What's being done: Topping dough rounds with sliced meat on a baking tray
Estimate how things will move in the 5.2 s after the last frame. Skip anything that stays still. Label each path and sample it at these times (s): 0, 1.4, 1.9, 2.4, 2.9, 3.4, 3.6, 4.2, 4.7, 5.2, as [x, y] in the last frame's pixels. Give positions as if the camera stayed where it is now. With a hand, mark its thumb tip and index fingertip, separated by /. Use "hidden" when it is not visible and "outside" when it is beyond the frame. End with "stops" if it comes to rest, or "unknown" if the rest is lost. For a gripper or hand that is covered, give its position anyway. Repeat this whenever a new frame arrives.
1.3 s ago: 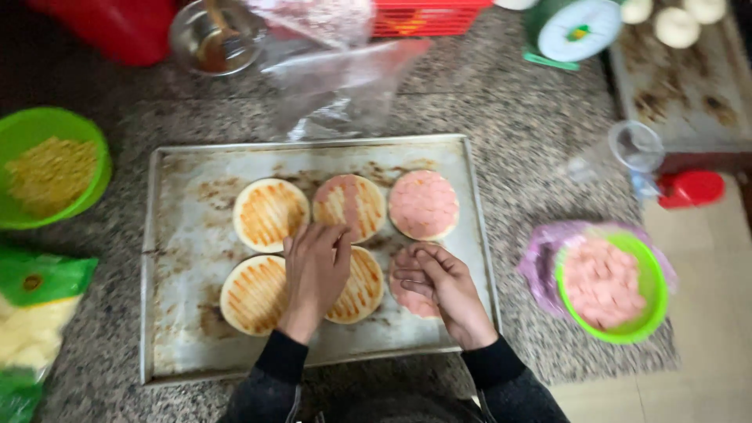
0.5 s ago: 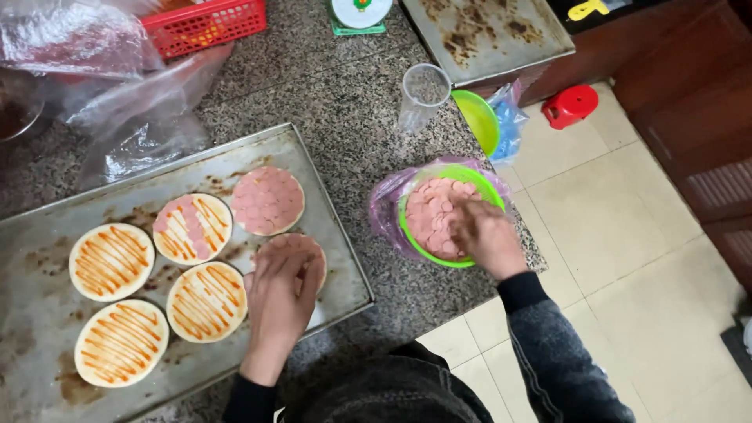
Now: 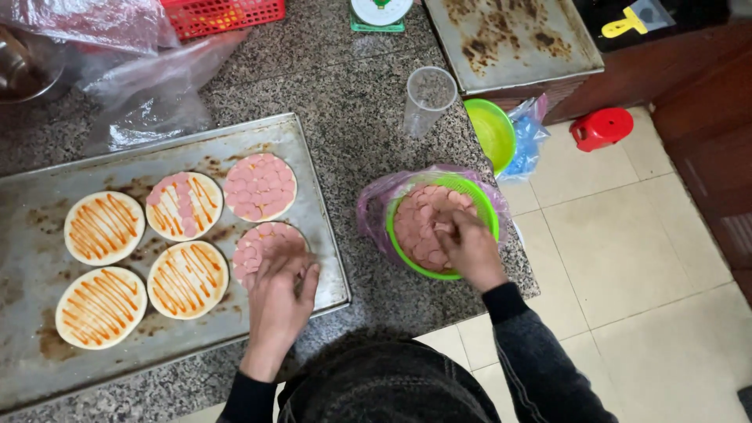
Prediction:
handful of pink meat slices: [445, 221] [206, 265] [182, 244] [179, 232] [192, 233] [192, 235] [185, 233] [189, 245] [183, 239] [184, 238]
left hand: [316, 269]/[313, 265] [168, 275]/[169, 270] [156, 258]/[146, 239] [118, 218]/[119, 223] [141, 211]/[132, 218] [134, 208]/[123, 217] [139, 214]/[139, 222] [158, 244]/[153, 243] [128, 225]/[127, 229] [151, 218]/[142, 227]
right hand: [439, 234]/[437, 220] [208, 250]/[204, 247] [170, 246]/[178, 237] [175, 222]/[175, 220] [188, 225]/[190, 222] [194, 223]/[191, 222] [191, 216]/[181, 224] [181, 229]/[179, 231] [182, 227]/[180, 226] [185, 226]/[184, 224]

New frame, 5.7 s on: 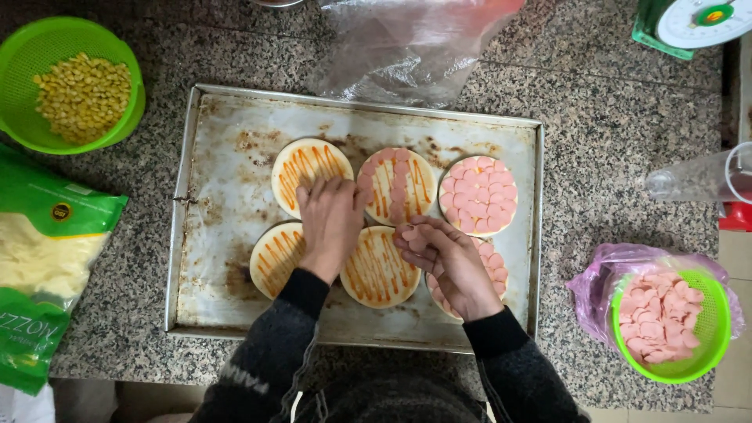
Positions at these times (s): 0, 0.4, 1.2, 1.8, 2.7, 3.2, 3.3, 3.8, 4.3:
left hand: [369, 196]/[355, 199] [407, 250]/[402, 243] [378, 208]/[370, 211] [386, 214]/[375, 221] [372, 218]/[363, 221] [386, 212]/[374, 216] [385, 214]/[376, 216] [410, 228]/[397, 228] [376, 214]/[371, 213]
right hand: [421, 229]/[411, 219] [417, 232]/[408, 219] [422, 234]/[414, 233] [415, 237]/[410, 231] [424, 240]/[418, 236] [425, 239]/[419, 235] [424, 238]/[417, 235] [431, 232]/[412, 233] [419, 242]/[416, 229]

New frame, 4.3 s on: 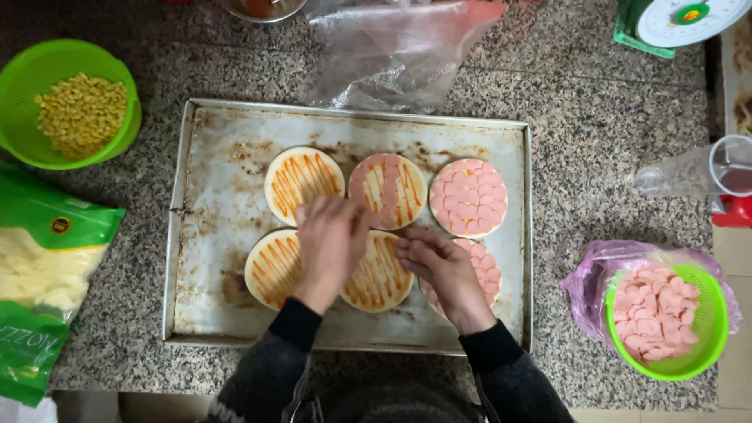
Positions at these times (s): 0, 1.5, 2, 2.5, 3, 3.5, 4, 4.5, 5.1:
handful of pink meat slices: [416, 250] [419, 236] [420, 242] [427, 239] [429, 241] [417, 238] [409, 246] hidden hidden
left hand: [367, 219]/[363, 218] [373, 166]/[364, 175] [415, 233]/[410, 237] [362, 195]/[359, 196] [378, 183]/[366, 183] [399, 208]/[393, 205] [401, 240]/[392, 238] [389, 204]/[382, 207] [378, 200]/[367, 211]
right hand: [411, 245]/[408, 233] [426, 228]/[414, 230] [427, 231]/[420, 234] [433, 230]/[423, 234] [427, 233]/[420, 234] [421, 239]/[412, 231] [412, 241]/[404, 238] [419, 237]/[408, 236] [420, 235]/[410, 234]

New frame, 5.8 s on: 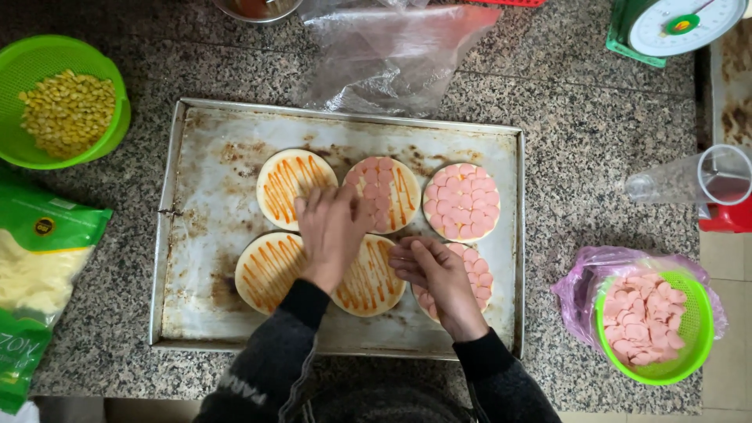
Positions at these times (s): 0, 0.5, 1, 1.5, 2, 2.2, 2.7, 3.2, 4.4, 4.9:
handful of pink meat slices: hidden hidden hidden hidden hidden hidden hidden [631, 298] [588, 338] [425, 288]
left hand: [365, 204]/[353, 212] [376, 218]/[373, 211] [373, 216]/[374, 209] [489, 361]/[494, 355] [588, 395]/[603, 391] [578, 360]/[587, 349] [584, 347]/[589, 338] [585, 344]/[589, 336] [574, 342]/[579, 322] [420, 289]/[413, 293]
right hand: [413, 241]/[403, 240] [415, 245]/[404, 243] [418, 249]/[404, 246] [517, 268]/[483, 260] [636, 323]/[634, 311] [645, 338]/[672, 306] [613, 320]/[624, 291] [617, 302]/[621, 281] [608, 313]/[594, 344] [422, 290]/[414, 275]

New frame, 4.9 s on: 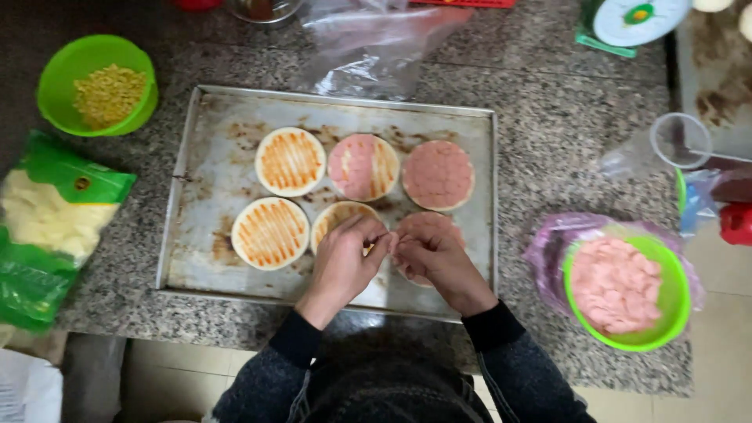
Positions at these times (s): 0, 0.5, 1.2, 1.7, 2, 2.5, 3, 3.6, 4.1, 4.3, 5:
handful of pink meat slices: [402, 247] [377, 210] [379, 203] [386, 214] [382, 209] [383, 210] [382, 209] [375, 215] [382, 219] stops
left hand: [392, 239]/[386, 243] [325, 162]/[321, 167] [340, 152]/[330, 156] [365, 198]/[362, 198] [327, 163]/[324, 164] [342, 166]/[337, 162] [354, 166]/[350, 168] [342, 176]/[340, 178] [349, 170]/[343, 175] [335, 166]/[332, 172] [353, 190]/[348, 192]
right hand: [398, 248]/[392, 236] [377, 199]/[371, 193] [380, 190]/[377, 188] [386, 198]/[382, 195] [385, 194]/[382, 192] [383, 198]/[378, 197] [380, 196]/[374, 195] [380, 198]/[371, 198] [381, 207]/[378, 198] stops

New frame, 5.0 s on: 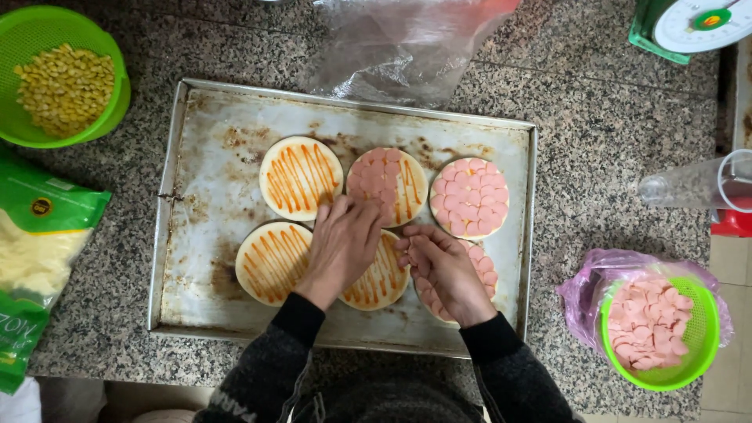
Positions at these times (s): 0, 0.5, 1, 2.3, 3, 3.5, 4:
handful of pink meat slices: [414, 254] [415, 255] [414, 251] [424, 253] [435, 239] [434, 235] [428, 240]
left hand: [384, 225]/[377, 225] [355, 193]/[349, 197] [369, 196]/[360, 197] [398, 219]/[396, 214] [394, 168]/[395, 165] [389, 160]/[382, 160] [426, 224]/[425, 210]
right hand: [413, 239]/[404, 229] [416, 239]/[406, 230] [413, 243]/[406, 230] [423, 235]/[411, 236] [434, 222]/[425, 226] [432, 217]/[421, 221] [433, 215]/[423, 217]

